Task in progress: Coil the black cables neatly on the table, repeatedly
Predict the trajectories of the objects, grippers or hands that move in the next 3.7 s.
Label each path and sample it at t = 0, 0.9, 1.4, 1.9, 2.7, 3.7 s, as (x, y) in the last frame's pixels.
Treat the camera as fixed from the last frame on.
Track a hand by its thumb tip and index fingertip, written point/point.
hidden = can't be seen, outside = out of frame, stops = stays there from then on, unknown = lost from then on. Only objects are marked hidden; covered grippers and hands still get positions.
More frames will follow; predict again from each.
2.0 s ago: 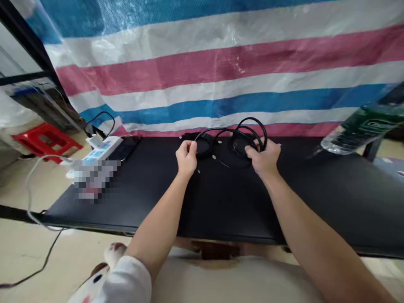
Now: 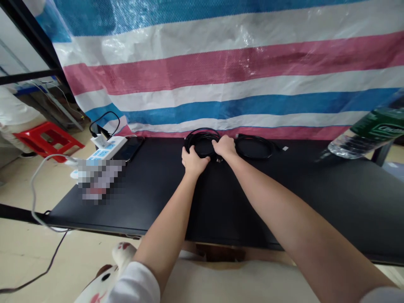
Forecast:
black cable: (254, 147) (254, 147) (256, 147) (259, 145) (265, 141) (257, 146)
left hand: (207, 158)/(194, 145) (205, 157)/(210, 155) (207, 159)/(211, 154) (209, 157)/(206, 144) (210, 158)/(211, 147) (196, 132)/(195, 154)

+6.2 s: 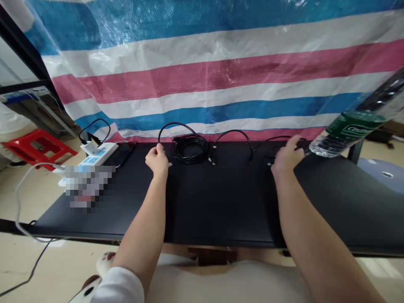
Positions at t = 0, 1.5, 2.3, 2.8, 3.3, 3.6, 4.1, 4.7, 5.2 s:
black cable: (191, 149) (191, 149) hidden hidden hidden (194, 150) (234, 150) (241, 150) (241, 150)
black cable: (234, 139) (228, 144) (194, 137) (191, 143) (192, 146) (194, 147) (234, 149) (242, 149) (241, 150)
black cable: (191, 151) (191, 151) hidden hidden hidden (194, 151) (233, 152) (241, 151) (241, 151)
left hand: (157, 144)/(164, 149) (211, 159)/(205, 147) (178, 149)/(183, 152) (184, 152)/(177, 148) (185, 157)/(178, 149) (182, 156)/(179, 148) (183, 158)/(181, 153) (186, 159)/(185, 155) (187, 157)/(187, 154)

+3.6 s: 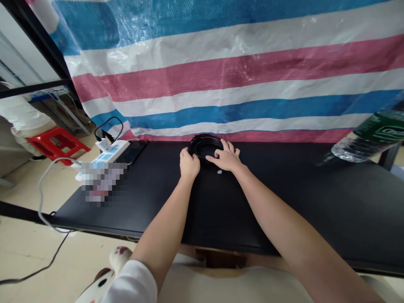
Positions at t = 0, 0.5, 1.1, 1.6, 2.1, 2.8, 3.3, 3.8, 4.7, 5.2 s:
black cable: (206, 149) (250, 150) (259, 150) stops
black cable: (206, 146) (248, 149) (257, 150) (255, 150) (256, 151) (256, 149) (249, 140) (242, 139) (226, 142) (234, 138)
black cable: (206, 151) (249, 152) (257, 152) stops
left hand: (193, 155)/(190, 147) (194, 157)/(193, 152) (197, 158)/(196, 155) (198, 156)/(199, 154) (198, 155)/(200, 154) (199, 157)/(201, 156) (221, 158)/(215, 146) (188, 136)/(191, 152) (146, 155)/(150, 158) (187, 145)/(190, 151)
right hand: (204, 158)/(214, 161) (244, 158)/(256, 164) (274, 149)/(279, 151) (275, 149)/(275, 152) (275, 146)/(276, 150) (274, 147)/(275, 149) (268, 142)/(267, 141) (288, 144)/(286, 150) unknown

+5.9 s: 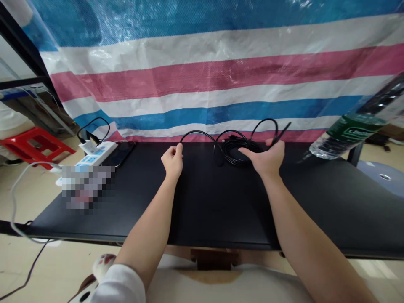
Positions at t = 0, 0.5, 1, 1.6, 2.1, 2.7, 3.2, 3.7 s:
black cable: (239, 151) (239, 151) (239, 151) (239, 151) (239, 151) (239, 151) (241, 151) (247, 147)
black cable: (227, 137) (233, 143) (223, 153) (201, 161) (196, 156) (195, 151) stops
left hand: (180, 142)/(180, 154) (191, 146)/(189, 160) (205, 149)/(203, 151) (188, 160)/(186, 156) (184, 158)/(180, 155) (187, 161)/(184, 155) (199, 161)/(184, 148) (189, 151)/(178, 146)
right hand: (244, 145)/(265, 146) (240, 142)/(247, 154) (235, 155)/(239, 154) (204, 171)/(205, 157) (193, 167)/(202, 158) (199, 160)/(202, 153) (256, 149)/(258, 149) (265, 144)/(263, 143)

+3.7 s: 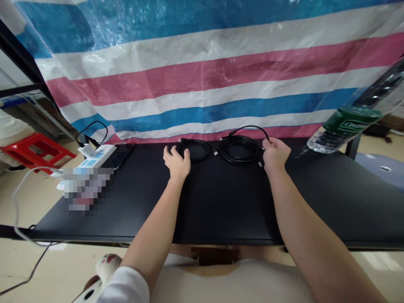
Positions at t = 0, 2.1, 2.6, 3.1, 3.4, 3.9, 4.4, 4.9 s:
black cable: (243, 145) hidden (215, 137) (228, 134) (231, 135) (242, 136) (235, 136) (225, 137)

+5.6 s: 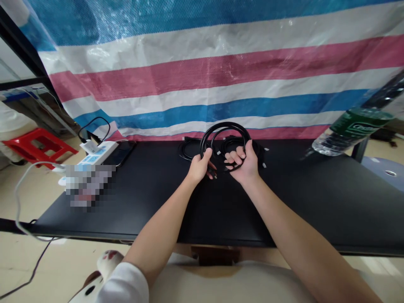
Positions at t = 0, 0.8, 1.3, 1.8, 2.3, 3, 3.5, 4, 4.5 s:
black cable: (225, 141) (205, 141) (194, 143) (196, 148) stops
black cable: (243, 150) (243, 150) (243, 150) (243, 150) (243, 150) (246, 148) (250, 145) (246, 149) (236, 146)
left hand: (212, 144)/(211, 161) (189, 146)/(192, 156) (189, 150)/(180, 148) (201, 162)/(194, 153) (195, 160)/(203, 155) (199, 161)/(202, 161) (203, 160)/(204, 153) (208, 156)/(212, 151) (173, 136)/(180, 150)
right hand: (250, 133)/(243, 157) (211, 154)/(215, 157) (205, 149)/(209, 147) (206, 146)/(203, 148) (244, 145)/(241, 147) (261, 146)/(258, 144) (271, 130)/(267, 131) (271, 132)/(260, 137) (260, 154)/(258, 151)

